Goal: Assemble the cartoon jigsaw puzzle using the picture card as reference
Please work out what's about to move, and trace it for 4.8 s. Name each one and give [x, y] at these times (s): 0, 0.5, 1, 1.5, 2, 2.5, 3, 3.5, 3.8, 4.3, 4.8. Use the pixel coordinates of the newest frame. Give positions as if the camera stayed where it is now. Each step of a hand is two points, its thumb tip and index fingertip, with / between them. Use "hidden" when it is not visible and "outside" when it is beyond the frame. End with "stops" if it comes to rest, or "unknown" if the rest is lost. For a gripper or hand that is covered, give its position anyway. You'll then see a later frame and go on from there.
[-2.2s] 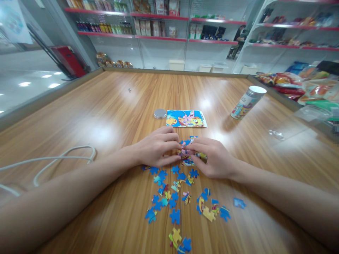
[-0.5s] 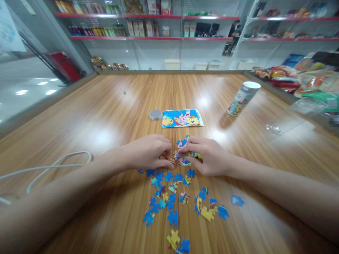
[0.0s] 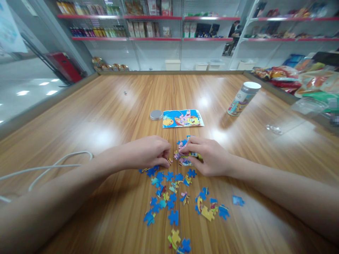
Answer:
pink and yellow puzzle piece: [170, 160] [174, 155] [175, 155] [176, 155] [176, 155] [175, 155] [177, 156] [181, 160] [181, 160] [175, 155] [177, 157]
left hand: [169, 165]/[164, 161] [171, 156]/[168, 154] [173, 158]/[171, 155] [171, 158]/[169, 155] [173, 159]/[170, 155] [166, 161]/[165, 152] [173, 152]/[175, 158] [178, 161]/[180, 163] [178, 161]/[180, 161] [175, 149]/[178, 149] [175, 155]/[181, 156]
right hand: [190, 158]/[182, 154] [189, 158]/[182, 155] [189, 158]/[182, 155] [189, 158]/[183, 155] [189, 158]/[183, 155] [189, 158]/[183, 156] [188, 159]/[183, 156] [184, 165]/[182, 158] [186, 160]/[179, 155] [182, 158]/[178, 157] [184, 164]/[178, 164]

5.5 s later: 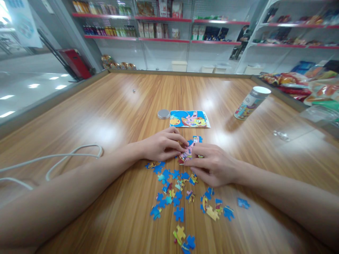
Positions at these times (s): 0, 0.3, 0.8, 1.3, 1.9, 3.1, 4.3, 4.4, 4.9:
left hand: [180, 155]/[186, 155] [182, 159]/[185, 156] [179, 152]/[186, 156] [178, 147]/[189, 146] [168, 185]/[167, 175] [193, 202]/[191, 203] [199, 218]/[199, 199] [200, 213]/[201, 205] [196, 210]/[194, 209]
right hand: [194, 168]/[184, 167] [194, 169]/[185, 169] [194, 164]/[187, 163] [195, 157]/[190, 154] [197, 156]/[190, 156] stops

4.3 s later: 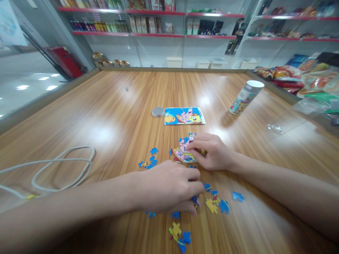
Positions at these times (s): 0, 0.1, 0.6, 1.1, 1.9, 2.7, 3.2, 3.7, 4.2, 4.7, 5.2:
blue puzzle piece with yellow arc: [196, 201] [197, 203] hidden hidden [199, 194] [198, 189] stops
left hand: [195, 213]/[195, 195] [196, 208]/[197, 200] [192, 206]/[190, 205] [192, 218]/[189, 217] [193, 208]/[190, 196] [178, 139]/[173, 141] [176, 144]/[178, 142] [174, 146]/[174, 145] [172, 147]/[174, 146] [175, 145]/[175, 145] [176, 148]/[177, 143]
right hand: [192, 150]/[188, 152] [192, 150]/[188, 152] [192, 150]/[188, 152] [192, 150]/[187, 153] [193, 150]/[188, 152] [189, 150]/[181, 148] [187, 153]/[178, 149] [189, 151]/[181, 148] [189, 151]/[181, 148] [187, 155]/[180, 154] [187, 154]/[180, 154]

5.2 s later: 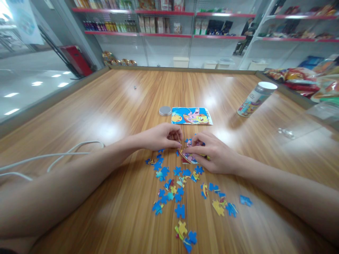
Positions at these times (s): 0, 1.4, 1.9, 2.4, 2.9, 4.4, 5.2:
pink, red and blue puzzle piece: [182, 145] [180, 148] [178, 154] [178, 157] [179, 152] [181, 146] [181, 143]
left hand: [182, 147]/[183, 143] [180, 148]/[179, 148] [175, 154]/[182, 156] [176, 158]/[180, 157] [176, 155]/[177, 153] [178, 148]/[182, 148] [180, 144]/[181, 143]
right hand: [194, 154]/[186, 154] [194, 155]/[186, 153] [194, 155]/[185, 151] [194, 155]/[186, 152] [194, 155]/[187, 152] [194, 154]/[185, 147] [195, 151]/[187, 140]

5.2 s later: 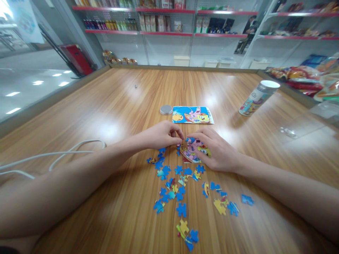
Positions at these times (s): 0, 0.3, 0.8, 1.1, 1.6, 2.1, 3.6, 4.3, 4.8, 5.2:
pink, red and blue puzzle piece: [182, 143] [182, 148] [182, 149] [182, 149] [181, 149] [175, 151] hidden [169, 147] stops
pale green and blue puzzle piece: [183, 180] [183, 180] [183, 180] [183, 180] [183, 180] [183, 180] [183, 180] [183, 180] [189, 187] [189, 184]
left hand: [181, 143]/[182, 142] [181, 147]/[176, 146] [183, 147]/[177, 147] [183, 148]/[178, 145] [181, 147]/[179, 145] [175, 149]/[176, 150] [185, 151]/[196, 144] [178, 129]/[181, 129] [177, 130]/[181, 132] [178, 133]/[181, 136]
right hand: [196, 150]/[188, 139] [193, 159]/[184, 154] [192, 160]/[183, 156] [192, 160]/[184, 156] [191, 160]/[183, 156] [191, 160]/[183, 156] [192, 174]/[186, 171] [190, 178]/[185, 171] [190, 194]/[191, 185] [193, 180]/[196, 179]

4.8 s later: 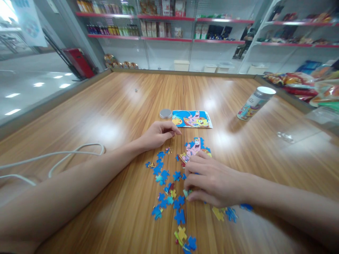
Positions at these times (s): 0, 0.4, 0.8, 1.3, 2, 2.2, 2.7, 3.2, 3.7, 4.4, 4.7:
blue puzzle piece with orange stripe: [151, 164] [151, 164] [151, 164] [153, 165] [152, 164] [160, 163] [177, 158] [180, 156] [182, 147] [189, 147] [189, 148]
left hand: [176, 134]/[180, 136] [177, 137]/[180, 140] [160, 151]/[155, 150] [149, 171]/[146, 169] [147, 163]/[144, 165] [158, 162]/[156, 166] [174, 159]/[179, 161] [178, 156]/[186, 162] [180, 142]/[184, 146] [182, 150]/[190, 149] [183, 155]/[192, 155]
right hand: [189, 199]/[190, 190] [191, 185]/[194, 184] [193, 179]/[195, 182] [200, 154]/[204, 159] [199, 153]/[204, 160] [196, 155]/[197, 158] [191, 161]/[185, 156] [191, 162]/[186, 157] [194, 154]/[190, 151] [194, 152]/[196, 155] [192, 156]/[194, 158]

